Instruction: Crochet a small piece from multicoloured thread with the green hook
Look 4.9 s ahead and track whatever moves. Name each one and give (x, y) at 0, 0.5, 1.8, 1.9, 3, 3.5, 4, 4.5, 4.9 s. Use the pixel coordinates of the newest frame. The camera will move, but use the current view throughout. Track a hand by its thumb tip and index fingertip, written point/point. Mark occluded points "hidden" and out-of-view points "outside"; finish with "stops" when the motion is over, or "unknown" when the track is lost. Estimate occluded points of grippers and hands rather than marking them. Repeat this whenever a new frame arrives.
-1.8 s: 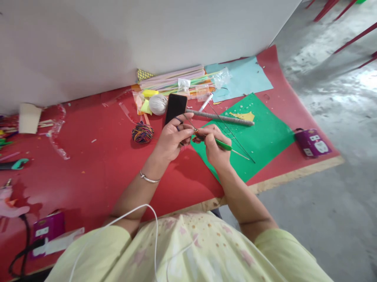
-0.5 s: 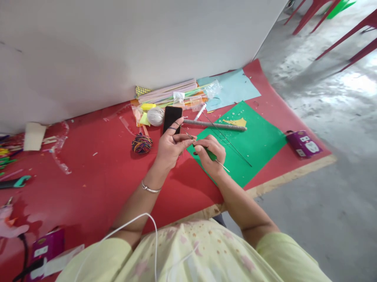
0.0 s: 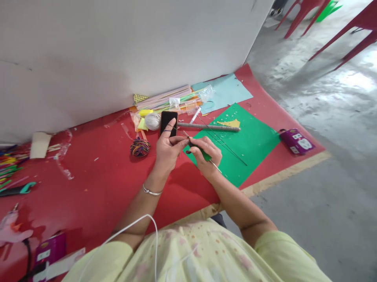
green crochet hook: (205, 154) (204, 152) (205, 149) (206, 149) (205, 151) (205, 149) (207, 148) (210, 148) (208, 145)
small multicoloured crochet piece: (189, 147) (191, 147) (192, 147) (192, 147) (192, 147) (192, 148) (184, 148) (179, 148) (189, 148)
left hand: (192, 140)/(174, 118) (191, 139)/(175, 117) (186, 141)/(181, 121) (185, 141)/(182, 122) (191, 143)/(186, 122) (190, 144)/(187, 123) (181, 144)/(180, 124) (178, 145)/(179, 130) (191, 144)/(186, 125)
right hand: (190, 149)/(190, 141) (191, 150)/(188, 142) (197, 149)/(191, 139) (197, 148)/(191, 139) (193, 152)/(191, 140) (195, 151)/(191, 140) (193, 154)/(190, 142) (196, 152)/(191, 145) (199, 142)/(193, 140)

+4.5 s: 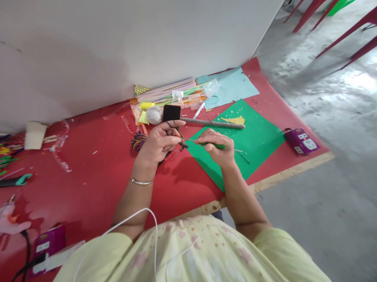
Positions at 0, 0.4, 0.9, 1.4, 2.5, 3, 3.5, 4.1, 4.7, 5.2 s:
green crochet hook: (217, 146) (214, 142) (213, 145) (211, 143) (207, 140) (213, 136) (214, 136) (217, 138) stops
small multicoloured crochet piece: (183, 144) (194, 144) (195, 139) (196, 144) (192, 144) (194, 141) stops
left hand: (182, 141)/(185, 125) (197, 140)/(191, 120) (195, 138)/(180, 112) (196, 143)/(191, 117) (196, 148)/(190, 119) (192, 141)/(191, 126) stops
right hand: (202, 149)/(197, 142) (205, 139)/(198, 136) (200, 138)/(197, 134) (201, 143)/(198, 135) (192, 139)/(191, 139) (197, 136)/(197, 136) (201, 135)/(199, 137) (198, 141)/(199, 142) (201, 137)/(200, 138) (202, 135)/(201, 137)

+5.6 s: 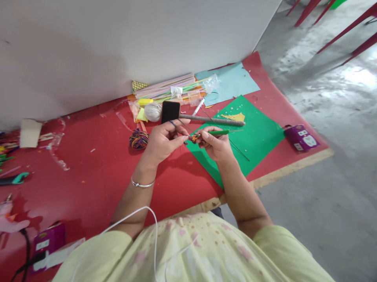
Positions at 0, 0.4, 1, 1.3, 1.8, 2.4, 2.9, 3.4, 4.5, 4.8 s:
green crochet hook: (217, 133) (218, 134) (218, 138) (219, 138) (219, 142) (217, 144) (217, 144) (218, 143) (218, 141) (217, 139)
right hand: (202, 132)/(201, 134) (200, 134)/(200, 135) (195, 137)/(196, 136) (196, 137)/(196, 135) (197, 137)/(196, 135) (194, 140)/(194, 137) (195, 140)/(193, 138) (197, 137)/(196, 135) stops

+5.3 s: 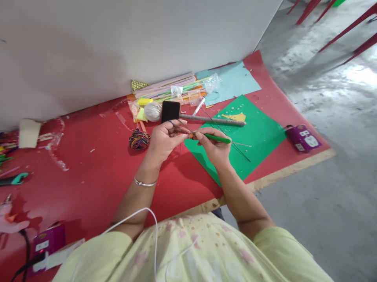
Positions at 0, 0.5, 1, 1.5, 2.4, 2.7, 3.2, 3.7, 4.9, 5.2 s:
green crochet hook: (217, 139) (218, 139) (217, 141) (212, 149) (218, 143) (216, 145) (204, 160) (204, 161) (216, 139) (212, 143)
right hand: (197, 135)/(196, 134) (197, 135)/(196, 134) (195, 136)/(195, 136) (192, 142)/(191, 138) (197, 138)/(195, 135) (194, 140)/(193, 137) (191, 146)/(187, 140) (191, 147)/(188, 140) (196, 134)/(193, 132) (193, 138)/(191, 134)

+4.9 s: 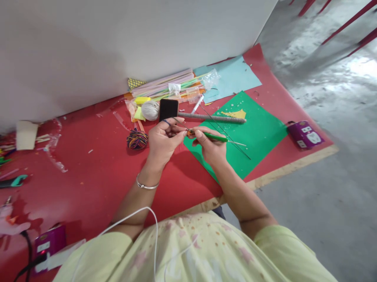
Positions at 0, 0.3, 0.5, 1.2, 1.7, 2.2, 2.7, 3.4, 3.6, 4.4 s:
green crochet hook: (214, 138) (211, 142) (209, 148) (210, 140) (203, 155) (211, 147) (212, 141) (209, 145) (206, 145) (205, 145)
left hand: (188, 131)/(184, 120) (186, 131)/(183, 121) (185, 132)/(183, 121) (186, 132)/(183, 121) (184, 132)/(183, 121) (187, 131)/(184, 121) (188, 131)/(185, 125) (189, 128)/(178, 113) (188, 128)/(178, 113) (185, 134)/(183, 116)
right hand: (194, 133)/(191, 131) (191, 137)/(189, 133) (189, 139)/(187, 135) (191, 136)/(188, 133) (187, 143)/(182, 138) (192, 140)/(188, 134) (194, 135)/(192, 132) (200, 136)/(192, 127) (195, 140)/(190, 131) (196, 145)/(187, 137)

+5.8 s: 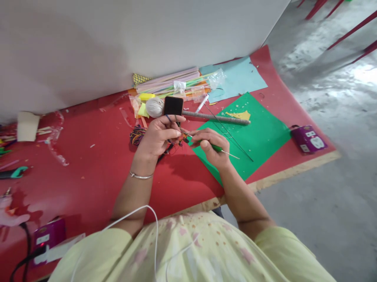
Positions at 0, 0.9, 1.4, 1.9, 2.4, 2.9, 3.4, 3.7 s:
small multicoloured crochet piece: (185, 139) (195, 132) (196, 130) (195, 131) (190, 133) (185, 134) (189, 134) (186, 135)
left hand: (182, 135)/(184, 121) (190, 131)/(189, 111) (194, 127)/(180, 103) (195, 130)/(187, 109) (190, 135)/(192, 119) (183, 134)/(188, 117) (185, 133)/(187, 118) (183, 133)/(185, 119)
right hand: (200, 143)/(191, 141) (205, 131)/(197, 131) (213, 130)/(203, 129) (198, 138)/(196, 130) (194, 145)/(194, 135) (197, 142)/(195, 134) (197, 142)/(194, 135) (195, 144)/(191, 136)

